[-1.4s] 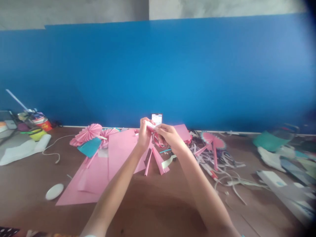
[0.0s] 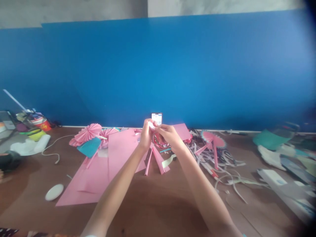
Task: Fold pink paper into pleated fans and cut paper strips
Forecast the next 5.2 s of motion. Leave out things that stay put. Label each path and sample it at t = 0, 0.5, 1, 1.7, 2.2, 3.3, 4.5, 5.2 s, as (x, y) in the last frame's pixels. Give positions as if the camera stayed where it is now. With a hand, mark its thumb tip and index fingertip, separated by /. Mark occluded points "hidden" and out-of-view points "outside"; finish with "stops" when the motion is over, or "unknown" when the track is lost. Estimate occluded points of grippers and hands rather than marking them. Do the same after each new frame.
pleated pink paper strip: (154, 128) (154, 128) (155, 128) (152, 131) (150, 130) (149, 130) (146, 131) (148, 120)
left hand: (148, 120)/(153, 123) (148, 121)/(153, 124) (151, 121)/(155, 122) (136, 115)/(140, 114) (132, 114)/(134, 114) (131, 114)/(131, 115) (127, 111)/(127, 112) (159, 123)/(159, 130)
right hand: (155, 127)/(156, 133) (156, 128)/(156, 133) (155, 128)/(155, 133) (161, 133)/(158, 133) (163, 135)/(159, 135) (161, 136)/(160, 141) (156, 137)/(155, 140) (160, 128)/(160, 128)

